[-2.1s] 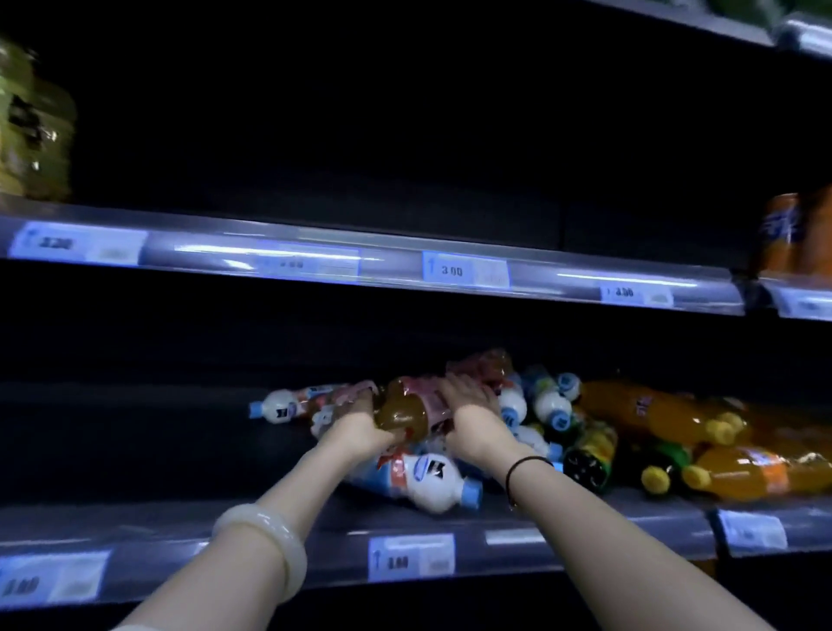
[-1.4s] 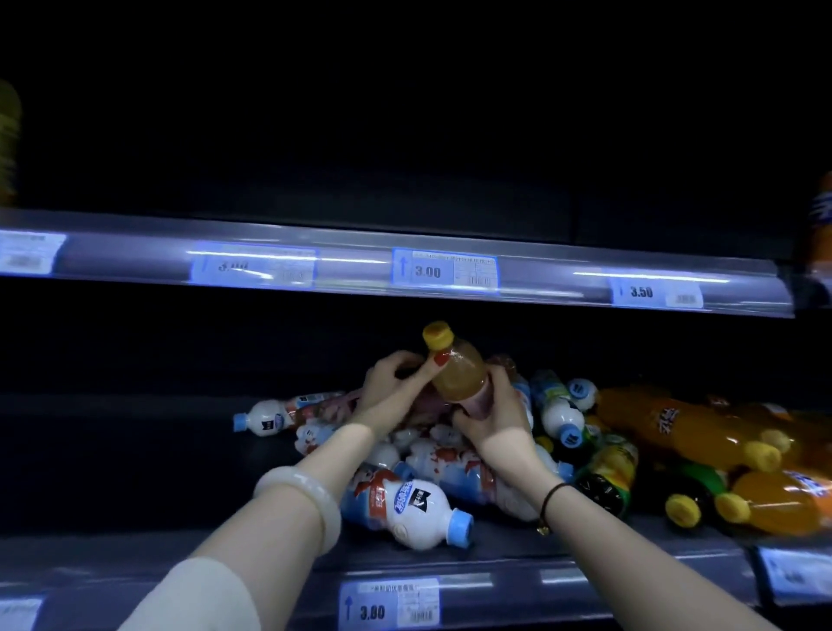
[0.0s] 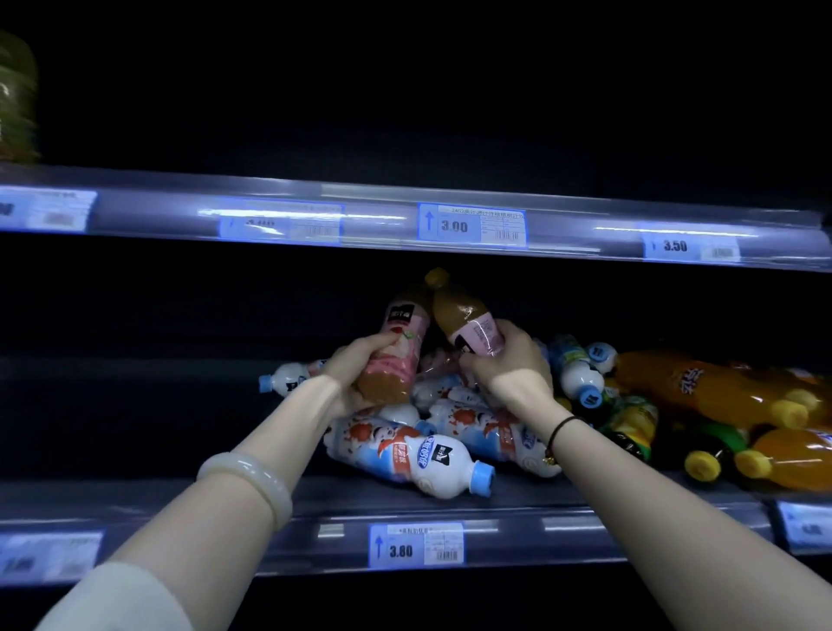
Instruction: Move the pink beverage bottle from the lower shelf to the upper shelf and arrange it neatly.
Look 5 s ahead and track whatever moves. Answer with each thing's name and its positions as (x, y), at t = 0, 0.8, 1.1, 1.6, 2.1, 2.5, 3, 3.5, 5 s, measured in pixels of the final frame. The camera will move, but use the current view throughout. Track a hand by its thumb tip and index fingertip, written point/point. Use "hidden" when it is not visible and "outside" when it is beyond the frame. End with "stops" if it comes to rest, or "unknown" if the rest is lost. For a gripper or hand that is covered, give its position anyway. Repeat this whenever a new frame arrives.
pink peach juice bottle: (465, 319) (506, 422) (575, 331) (628, 65) (583, 101) (543, 122) (550, 113) stops
pink peach juice bottle: (397, 349) (421, 404) (456, 313) (523, 50) (514, 89) (474, 126) (491, 107) (487, 114) (487, 114)
white bottle with red and blue label: (406, 455) (406, 455) (406, 455) (406, 455) (406, 455) (406, 455) (406, 455) (406, 455) (420, 464)
white bottle with red and blue label: (491, 433) (491, 433) (491, 433) (491, 433) (491, 433) (491, 433) (491, 433) (491, 433) (488, 392)
left hand: (402, 337)/(397, 353) (467, 414)/(455, 400) (565, 306)/(529, 307) outside/(556, 29) (564, 63)/(540, 85) (531, 102)/(476, 123) (526, 79)/(496, 38) (526, 329)/(533, 333) (419, 488)/(448, 442)
right hand: (457, 357)/(477, 338) (476, 428)/(490, 408) (538, 333)/(548, 318) (608, 60)/(629, 64) (567, 93)/(581, 105) (530, 115)/(544, 135) (575, 104)/(589, 101) (546, 346)/(547, 349) (479, 390)/(487, 375)

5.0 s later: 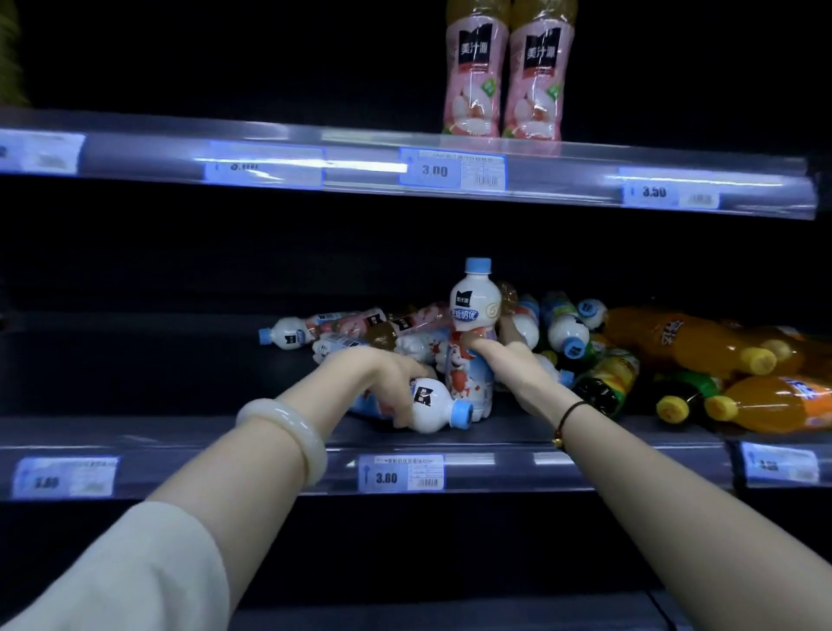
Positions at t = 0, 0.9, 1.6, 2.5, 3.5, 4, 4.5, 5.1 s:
white bottle with red and blue label: (406, 403) (248, 346) (7, 329) outside stops
white bottle with red and blue label: (473, 341) (323, 345) (112, 332) (82, 331) stops
white bottle with red and blue label: (338, 349) (338, 349) (338, 349) (338, 349) (361, 325) (369, 326) (372, 328) (378, 326)
white bottle with red and blue label: (524, 323) (524, 323) (524, 323) (524, 323) (524, 323) (524, 323) (509, 323) (493, 322)
white bottle with green and blue label: (494, 362) (494, 362) (494, 362) (494, 362) (511, 367) (469, 374) (460, 371) (460, 371)
left hand: (405, 425)/(434, 386) (265, 343)/(255, 311) (37, 325)/(32, 297) (112, 314)/(116, 289) (379, 318)/(371, 310) (387, 319)/(382, 307) (389, 323)/(385, 310) (395, 325)/(391, 312)
right hand: (464, 339)/(474, 325) (288, 334)/(306, 324) (55, 329)/(110, 310) (184, 332)/(192, 323) (460, 376)/(475, 343) (442, 388)/(433, 354) (488, 324)/(508, 326) (486, 337)/(479, 301)

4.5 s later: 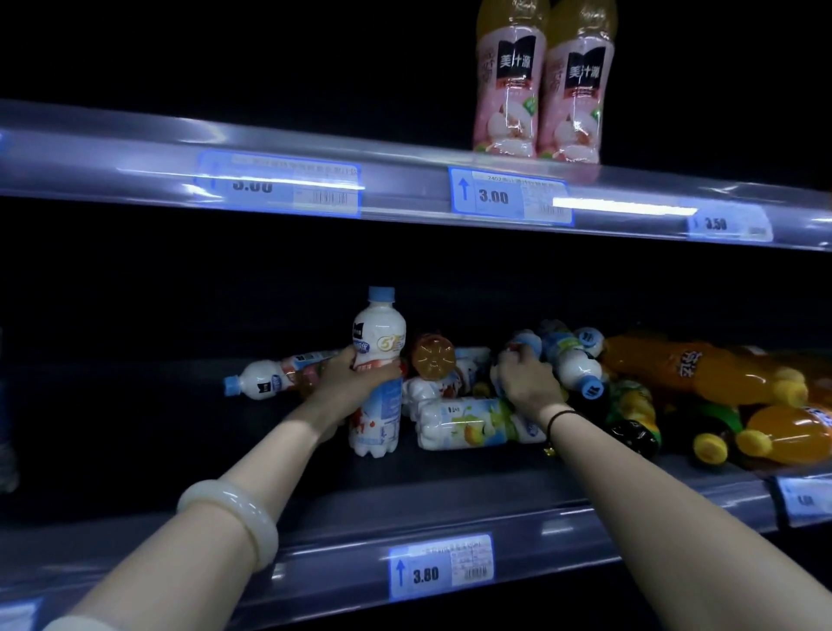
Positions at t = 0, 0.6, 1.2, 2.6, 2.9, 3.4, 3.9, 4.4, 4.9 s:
white bottle with red and blue label: (377, 373) (384, 371) (365, 377) outside outside outside outside stops
white bottle with red and blue label: (517, 358) (498, 356) (471, 322) outside outside outside outside stops
left hand: (399, 368)/(390, 351) (404, 369)/(397, 353) (384, 369)/(363, 349) outside outside outside outside (278, 405)/(283, 361) (428, 386)/(434, 387)
right hand: (502, 361)/(519, 361) (496, 375)/(485, 335) (481, 280)/(481, 285) outside outside outside outside (311, 406)/(309, 379) (474, 365)/(491, 380)

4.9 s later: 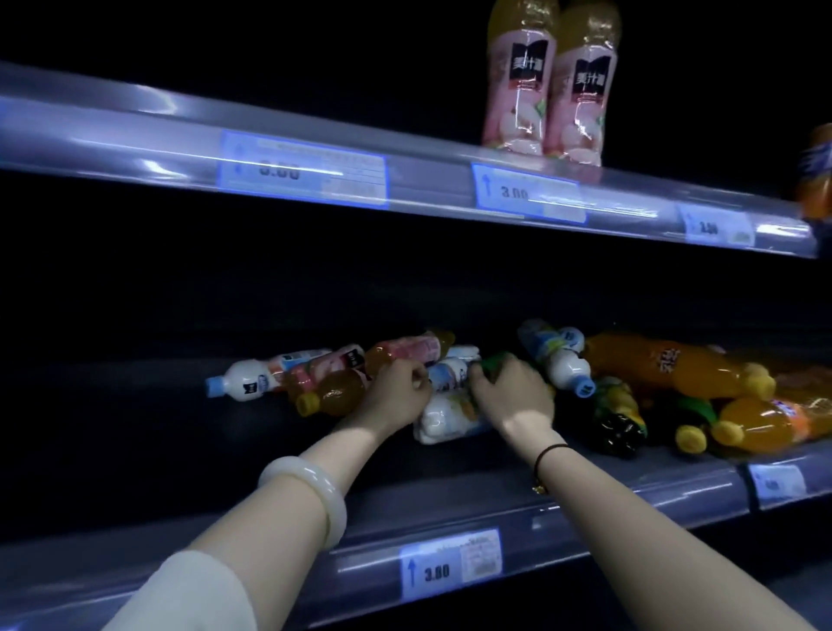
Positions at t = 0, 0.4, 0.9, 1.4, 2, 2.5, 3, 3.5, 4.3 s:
white bottle with red and blue label: (445, 375) (453, 373) (445, 392) (427, 419) (383, 371) (78, 389) outside outside outside
white bottle with green and blue label: (462, 414) (466, 415) (472, 424) (477, 430) (439, 381) (136, 399) (9, 386) outside (20, 375)
pink peach juice bottle: (408, 351) (408, 351) (408, 351) (408, 351) (408, 351) (408, 351) (408, 351) (408, 351) (390, 393)
left hand: (425, 384)/(431, 385) (457, 374)/(438, 360) (445, 387)/(439, 363) (461, 394)/(440, 378) (387, 389)/(381, 373) (83, 414)/(47, 387) outside outside (357, 402)/(348, 361)
right hand: (472, 362)/(487, 378) (468, 381)/(484, 408) (476, 387)/(493, 419) (473, 382)/(493, 411) (423, 377)/(439, 359) (122, 401)/(158, 376) (17, 388)/(69, 369) (20, 386)/(71, 370) (410, 355)/(417, 372)

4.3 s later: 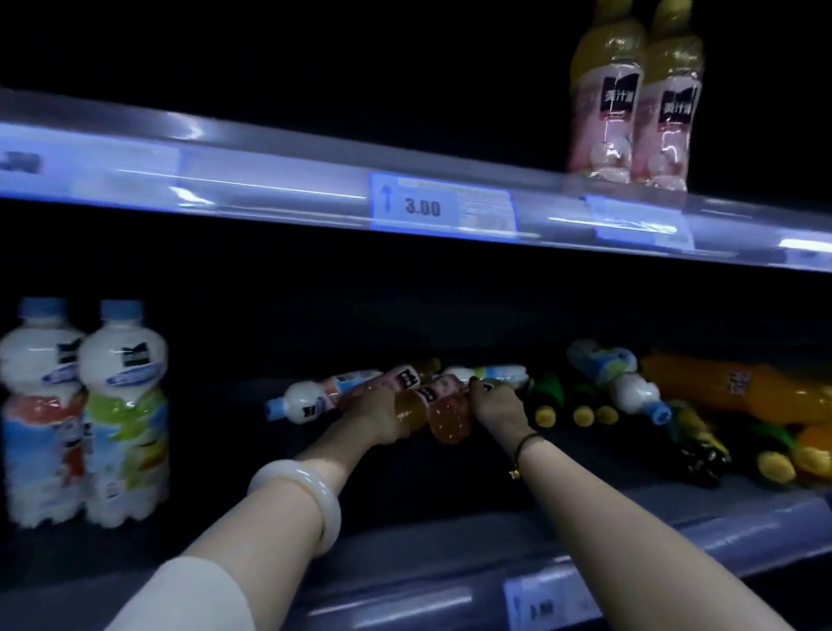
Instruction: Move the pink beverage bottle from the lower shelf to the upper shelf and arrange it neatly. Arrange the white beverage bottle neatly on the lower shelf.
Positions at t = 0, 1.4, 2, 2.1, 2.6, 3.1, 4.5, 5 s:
pink peach juice bottle: (413, 407) (488, 384) (825, 283) outside outside (673, 56) (610, 109) (610, 109)
pink peach juice bottle: (451, 415) (560, 391) outside outside outside (720, 84) (666, 116) (666, 116)
left hand: (427, 425)/(411, 383) (522, 410)/(502, 366) outside outside outside (720, 28)/(665, 42) (727, 252)/(702, 257) (419, 387)/(404, 376)
right hand: (473, 377)/(478, 394) (541, 436)/(551, 381) outside/(807, 289) outside outside/(831, 23) (711, 64)/(703, 74) (710, 244)/(706, 210) (503, 380)/(487, 372)

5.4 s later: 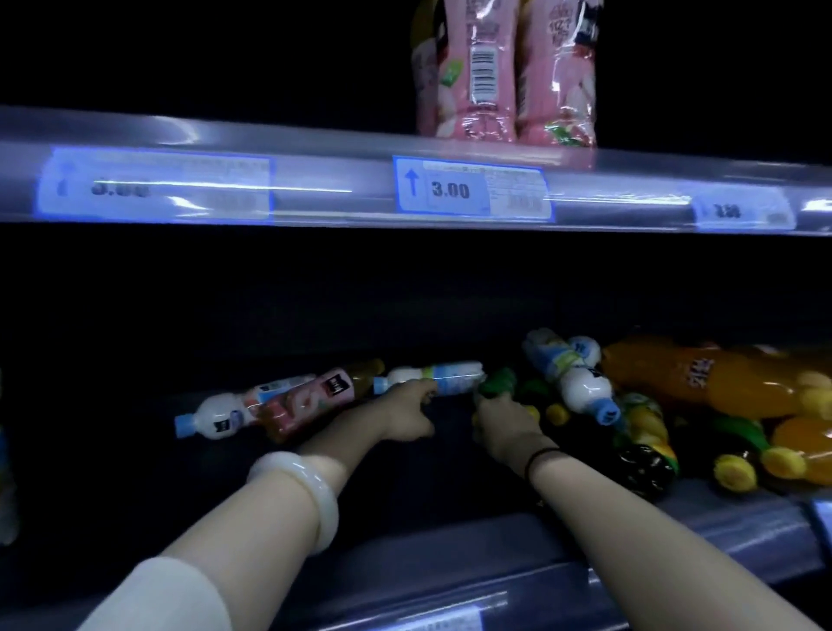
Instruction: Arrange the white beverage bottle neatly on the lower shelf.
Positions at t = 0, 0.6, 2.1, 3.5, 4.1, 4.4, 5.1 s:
green bottle with yellow cap: (498, 385) (493, 357) (471, 384) (471, 384) (471, 384) (471, 384) hidden
white bottle with green and blue label: (572, 377) hidden (549, 389) (458, 363) (465, 350) (454, 323) (350, 419)
white bottle with green and blue label: hidden hidden hidden (554, 367) (545, 337) (540, 346) (435, 415)
left hand: (430, 430)/(442, 393) (511, 364)/(478, 336) (524, 402)/(547, 342) (483, 385)/(459, 350) (495, 367)/(467, 340) (475, 316)/(451, 298) (364, 410)/(358, 395)
right hand: (481, 429)/(482, 396) (529, 334)/(528, 353) (542, 368)/(553, 373) (530, 385)/(528, 370) (573, 301)/(578, 289) (558, 264)/(555, 267) (400, 384)/(427, 375)

